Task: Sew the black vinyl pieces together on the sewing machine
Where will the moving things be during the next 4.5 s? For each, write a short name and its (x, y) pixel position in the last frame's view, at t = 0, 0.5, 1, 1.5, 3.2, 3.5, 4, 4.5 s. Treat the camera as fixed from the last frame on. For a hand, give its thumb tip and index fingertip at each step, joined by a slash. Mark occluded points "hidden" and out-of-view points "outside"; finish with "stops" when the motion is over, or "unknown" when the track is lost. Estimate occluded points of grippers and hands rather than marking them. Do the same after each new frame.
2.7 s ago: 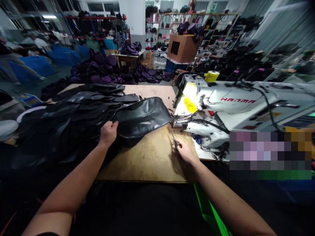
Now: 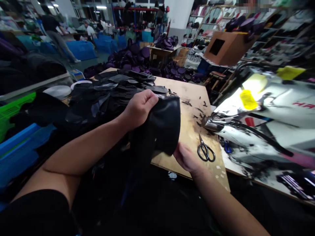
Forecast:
black vinyl piece with orange zipper: (161, 128) (177, 144) (169, 155) (169, 131) (175, 134) (183, 145) (180, 143) (182, 145)
left hand: (158, 96)/(153, 104) (172, 109)/(170, 103) (170, 137)/(170, 135) (166, 146)/(163, 148) (191, 101)/(187, 105) (186, 107)/(183, 111) (184, 118)/(188, 116) (188, 123)/(191, 122)
right hand: (178, 141)/(166, 138) (183, 143)/(185, 146) (182, 149)/(182, 151) (196, 154)/(204, 145) (190, 127)/(189, 125) (197, 142)/(199, 148) (269, 211)/(281, 218) unknown

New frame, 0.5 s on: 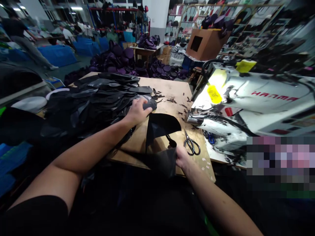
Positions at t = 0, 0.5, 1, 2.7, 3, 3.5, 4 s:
black vinyl piece with orange zipper: (160, 144) (155, 156) (152, 132) (157, 135) (166, 144) stops
left hand: (151, 110)/(148, 104) (155, 137)/(155, 136) (149, 148)/(147, 150) (167, 100)/(164, 105) (164, 107)/(162, 111) (164, 117)/(168, 115) (168, 123)/(170, 121)
right hand: (167, 142)/(168, 145) (167, 148)/(166, 150) (179, 152)/(186, 141) (171, 126)/(170, 123) (179, 139)/(182, 144) (249, 192)/(259, 196) unknown

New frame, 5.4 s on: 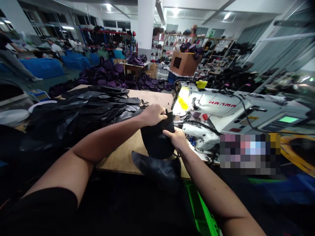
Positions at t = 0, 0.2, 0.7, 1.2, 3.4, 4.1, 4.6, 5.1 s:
black vinyl piece with orange zipper: (158, 164) (157, 165) (156, 169) (159, 166) (165, 139) (164, 146) (163, 140) (159, 131)
matte black fabric panel: (157, 138) (157, 136) (152, 141) (152, 143) hidden hidden hidden hidden
left hand: (167, 118)/(162, 120) (164, 113)/(163, 115) (156, 119)/(154, 121) (159, 121)/(157, 123) (167, 143)/(169, 140) (172, 131)/(171, 131) (169, 126)/(170, 125) (171, 127)/(168, 126)
right hand: (163, 131)/(164, 129) (163, 135)/(162, 131) (158, 147)/(158, 146) (162, 123)/(164, 130) (173, 144)/(171, 144) (174, 131)/(172, 134) (175, 132)/(176, 134) (174, 127)/(172, 129)

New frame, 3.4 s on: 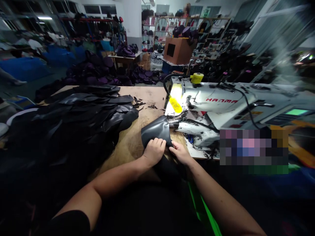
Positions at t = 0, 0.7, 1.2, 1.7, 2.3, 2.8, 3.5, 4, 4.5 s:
black vinyl piece with orange zipper: (160, 143) (160, 151) (158, 143) (153, 134) (155, 135) (155, 129) (151, 131) (157, 134) (156, 136)
left hand: (162, 147)/(165, 143) (167, 133)/(166, 134) (163, 128)/(165, 126) (166, 128)/(163, 127) (166, 126)/(163, 129) (164, 133)/(164, 132) (157, 139)/(156, 138) unknown
right hand: (169, 148)/(167, 147) (169, 134)/(168, 136) (171, 133)/(172, 136) (169, 129)/(168, 131) (168, 127)/(167, 130) (165, 131)/(165, 132) unknown

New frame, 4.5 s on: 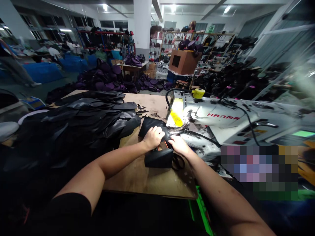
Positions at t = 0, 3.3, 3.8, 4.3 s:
black vinyl piece with orange zipper: (157, 146) (151, 134) (148, 129) (149, 129)
left hand: (164, 138)/(162, 137) (173, 148)/(174, 149) (169, 141)/(168, 140) (171, 143)/(166, 143)

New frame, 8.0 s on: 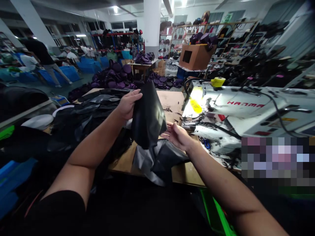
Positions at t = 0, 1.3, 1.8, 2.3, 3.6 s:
black vinyl piece with orange zipper: (152, 134) (166, 149) (159, 162) (164, 143) (153, 159)
matte black fabric panel: hidden hidden hidden (209, 198) (160, 147)
left hand: (144, 95)/(147, 96) (164, 140)/(163, 139) (152, 185)/(154, 175) (153, 131)/(149, 139) (163, 131)/(160, 134)
right hand: (176, 121)/(166, 124) (188, 135)/(187, 134) unknown

